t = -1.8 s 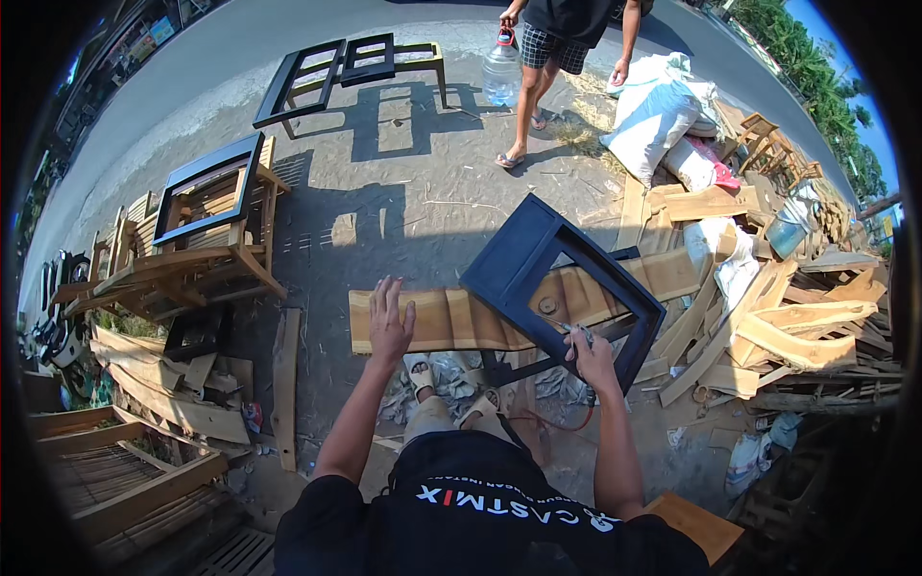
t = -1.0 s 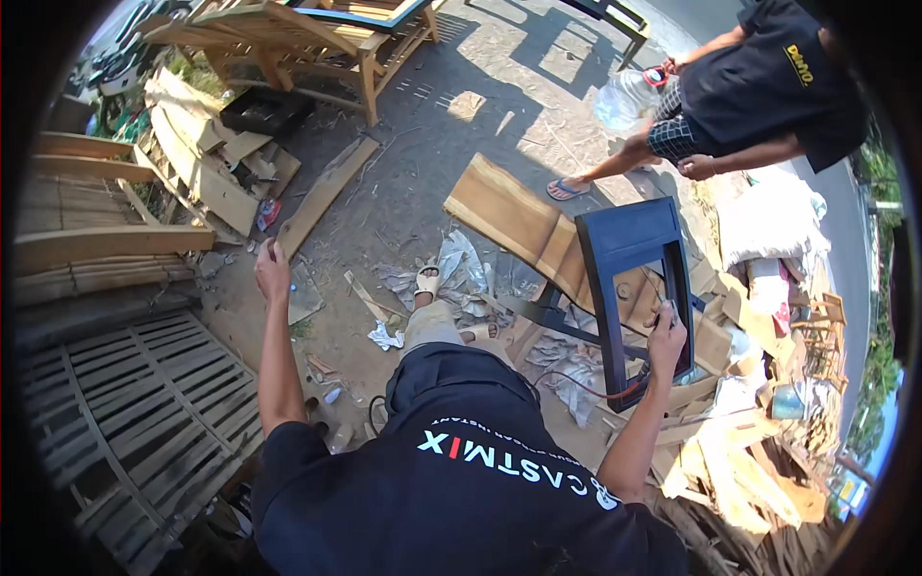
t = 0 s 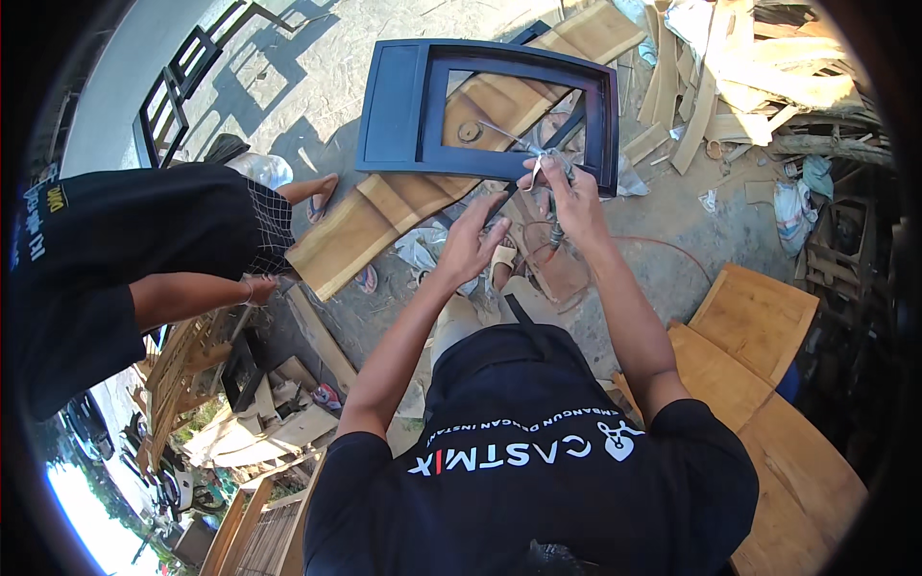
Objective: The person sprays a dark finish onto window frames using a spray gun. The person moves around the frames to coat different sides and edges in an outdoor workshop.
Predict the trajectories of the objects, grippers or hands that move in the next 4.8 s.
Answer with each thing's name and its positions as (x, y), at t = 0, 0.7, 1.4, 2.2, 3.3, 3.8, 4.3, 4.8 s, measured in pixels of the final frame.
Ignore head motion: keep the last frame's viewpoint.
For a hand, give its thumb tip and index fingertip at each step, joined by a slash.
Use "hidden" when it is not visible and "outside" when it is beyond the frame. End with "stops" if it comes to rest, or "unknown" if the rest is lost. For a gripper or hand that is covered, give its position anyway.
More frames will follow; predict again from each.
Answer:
air blow gun with thin nozzle: (545, 156) (563, 322) (565, 407) (567, 384) stops
red air hose: (634, 240) (618, 284) (610, 333) (597, 330) (584, 383) (548, 385) (531, 427) (542, 434)
black plastic bag: hidden hidden hidden hidden (367, 426) (369, 416) (379, 433) (400, 496)
left hand: (508, 223)/(502, 193) (510, 317)/(517, 304) (531, 362)/(534, 358) (539, 339)/(541, 334) (524, 369)/(529, 361) (497, 361)/(504, 358) (474, 404)/(479, 403) (466, 407)/(474, 404)
right hand: (548, 157)/(530, 168) (580, 319)/(565, 313) (563, 400)/(556, 392) (548, 362)/(541, 361) (392, 395)/(390, 387) (347, 413)/(347, 403) (354, 425)/(360, 417) (385, 495)/(387, 486)

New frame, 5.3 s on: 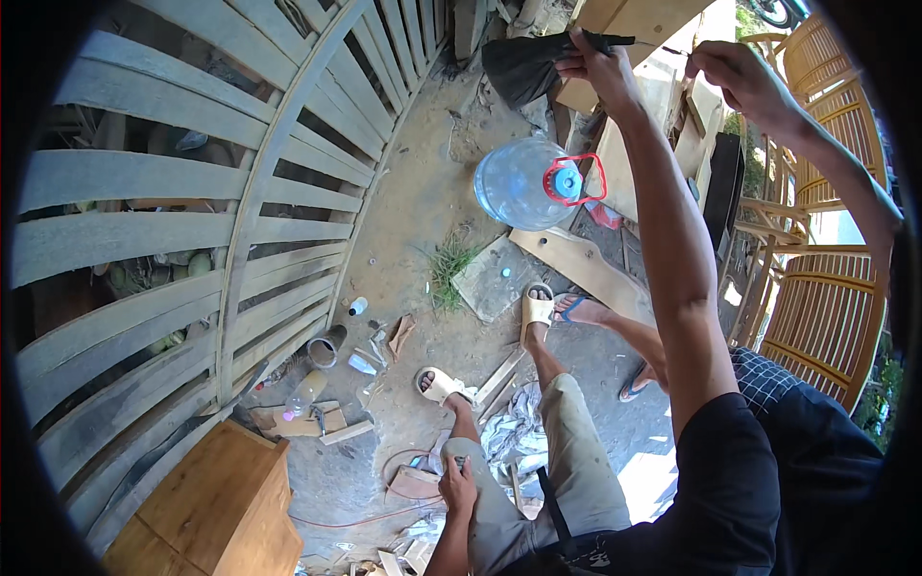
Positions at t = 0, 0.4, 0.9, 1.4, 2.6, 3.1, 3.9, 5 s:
red air hose: (375, 518) (386, 518) (390, 491) (388, 479) (407, 514) (461, 459) outside outside
black plastic bag: (521, 66) (608, 86) (538, 129) (490, 135) (463, 151) (463, 151) (463, 151) hidden
paint spray gun with cup: (677, 195) (677, 195) (677, 195) (677, 195) (677, 195) (666, 204) (756, 294) outside
left hand: (469, 459)/(455, 456) (487, 460)/(472, 459) (505, 470)/(489, 464) (525, 463)/(508, 460) (496, 437)/(490, 434) (514, 420)/(509, 415) (622, 445)/(606, 440) outside
right hand: (570, 29)/(561, 45) (622, 52)/(611, 63) (536, 116)/(542, 126) (503, 139)/(507, 134) (630, 159)/(623, 160) (655, 227)/(662, 224) (732, 332)/(736, 315) outside

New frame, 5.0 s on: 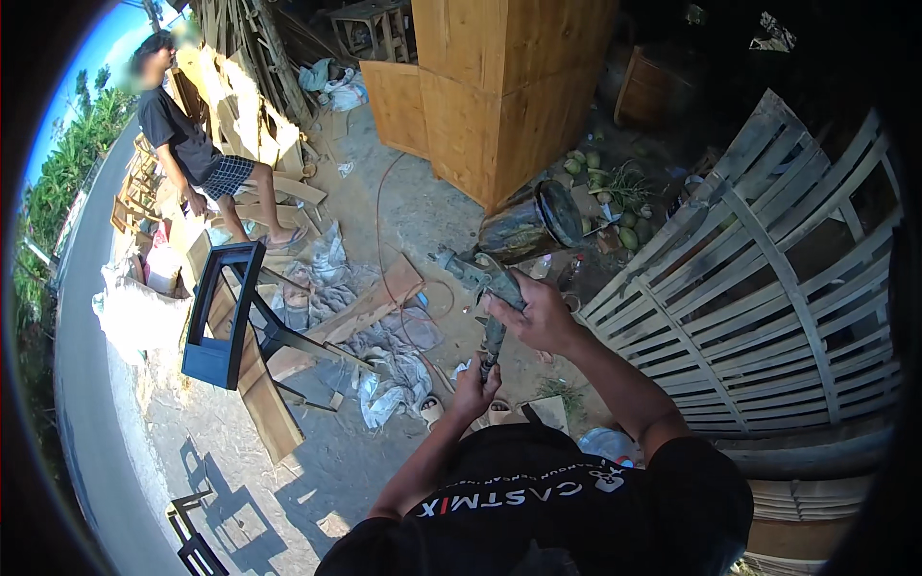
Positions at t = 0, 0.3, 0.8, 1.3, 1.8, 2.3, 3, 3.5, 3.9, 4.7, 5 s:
red air hose: (383, 274) (378, 328) (377, 412) (346, 403) (271, 383) (280, 371) (254, 363) (250, 344) (252, 337) (275, 301) (322, 310)
paint spray gun with cup: (501, 262) (437, 276) (306, 364) (218, 434) (185, 455) (204, 466) (202, 448) (209, 383) (211, 378) (220, 316) (233, 268)
left hand: (499, 370)/(490, 361) (483, 369)/(473, 364) (421, 399)/(416, 397) (314, 433)/(309, 421) (270, 450)/(269, 435) (286, 448)/(287, 437) (288, 445)/(290, 436) (296, 432)/(301, 421) (306, 466)/(310, 458) (380, 507)/(386, 506) (391, 482)/(397, 484)
right hand: (491, 302)/(494, 288) (444, 320)/(441, 308) (333, 377)/(325, 368) (247, 432)/(247, 426) (217, 457)/(220, 456) (238, 470)/(250, 462) (236, 459)/(247, 451) (239, 398)/(249, 390) (238, 394)/(252, 387) (243, 333)/(256, 331) (253, 285)/(269, 285)

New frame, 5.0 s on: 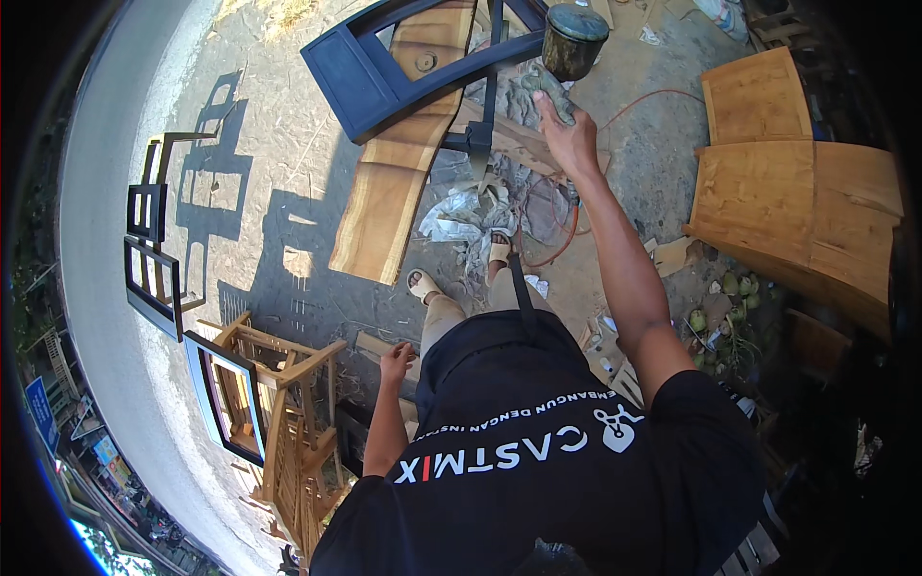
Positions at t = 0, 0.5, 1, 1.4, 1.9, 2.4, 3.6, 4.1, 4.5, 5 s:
red air hose: (571, 230) (616, 209) (563, 238) (526, 181) (530, 185) (577, 234) (566, 242) (496, 204) (459, 216) (509, 266)
paint spray gun with cup: (556, 69) (631, 50) (544, 88) (416, 142) (441, 132) (565, 83) (525, 99) (385, 157) (366, 165) (476, 80)
left hand: (409, 344)/(409, 343) (419, 338)/(419, 337) (414, 334)/(414, 333) (394, 349)/(395, 347) (381, 355)/(383, 353) (410, 349)/(409, 348) (421, 348)/(421, 345) (388, 363)/(389, 361) (361, 360)/(364, 357) (366, 349)/(367, 347)
right hand: (537, 98)/(543, 110) (607, 69)/(612, 84) (525, 123)/(529, 133) (411, 190)/(426, 187) (425, 177)/(440, 177) (546, 112)/(552, 121) (513, 138)/(520, 138) (382, 203)/(399, 194) (358, 210)/(382, 201) (450, 116)/(476, 132)

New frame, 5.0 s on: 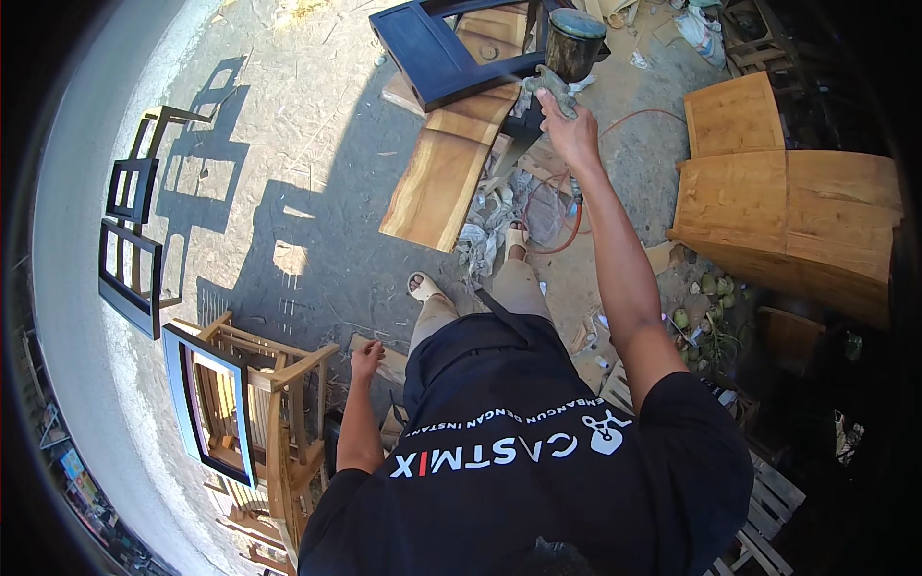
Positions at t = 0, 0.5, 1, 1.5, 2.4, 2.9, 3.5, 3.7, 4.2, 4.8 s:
red air hose: (575, 230) (657, 190) (674, 187) (656, 136) (681, 75) (649, 24) (686, 53) (686, 56) (648, 25) (677, 48)
paint spray gun with cup: (562, 69) (642, 52) (653, 62) (658, 70) outside outside (621, 11) (622, 25) outside (619, 13)
left hand: (380, 342)/(380, 340) (459, 329)/(455, 330) (486, 317)/(481, 318) (509, 298)/(503, 302) (649, 252)/(642, 258) (675, 213)/(670, 218) (668, 190)/(661, 195) (667, 195)/(661, 200) (675, 194)/(669, 200) (677, 190)/(672, 195)
right hand: (540, 93)/(548, 114) (629, 71)/(630, 85) (645, 81)/(641, 92) (659, 93)/(654, 96) (637, 21)/(628, 23) outside (652, 28)/(631, 27) (654, 39)/(635, 41) outside (642, 31)/(632, 34)

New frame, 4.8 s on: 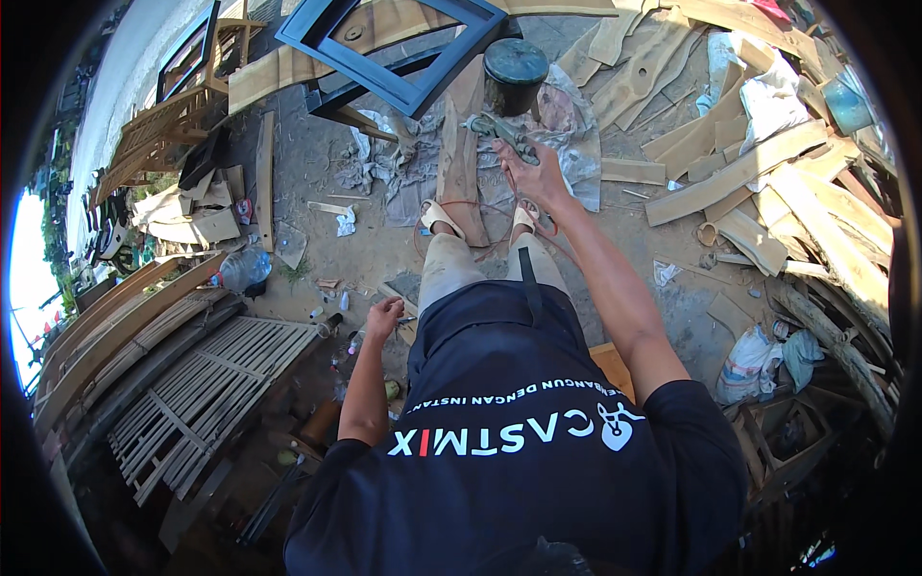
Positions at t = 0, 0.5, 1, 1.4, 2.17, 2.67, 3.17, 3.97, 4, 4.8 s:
red air hose: (540, 228) (522, 214) (549, 162) (553, 168) (433, 250) (385, 239) (371, 236) (329, 181) (332, 176) (354, 127)
paint spray gun with cup: (509, 107) (509, 100) (590, 42) (564, 57) (478, 141) (425, 168) (404, 128) (287, 37) (292, 30) outside
left hand: (400, 302)/(401, 300) (396, 304)/(397, 302) (395, 305)/(396, 302) (399, 297)/(399, 295) (321, 245)/(325, 244) (301, 239)/(305, 236) (317, 252)/(320, 250) (318, 290)/(323, 290) (315, 290)/(320, 289) (301, 235)/(307, 235)
right hand: (498, 147)/(498, 143) (499, 141)/(499, 134) (564, 63)/(567, 75) (547, 88)/(547, 93) (442, 172)/(457, 173) (388, 196)/(418, 197) (372, 166)/(412, 164) (280, 68)/(313, 71) (282, 62)/(315, 66) outside

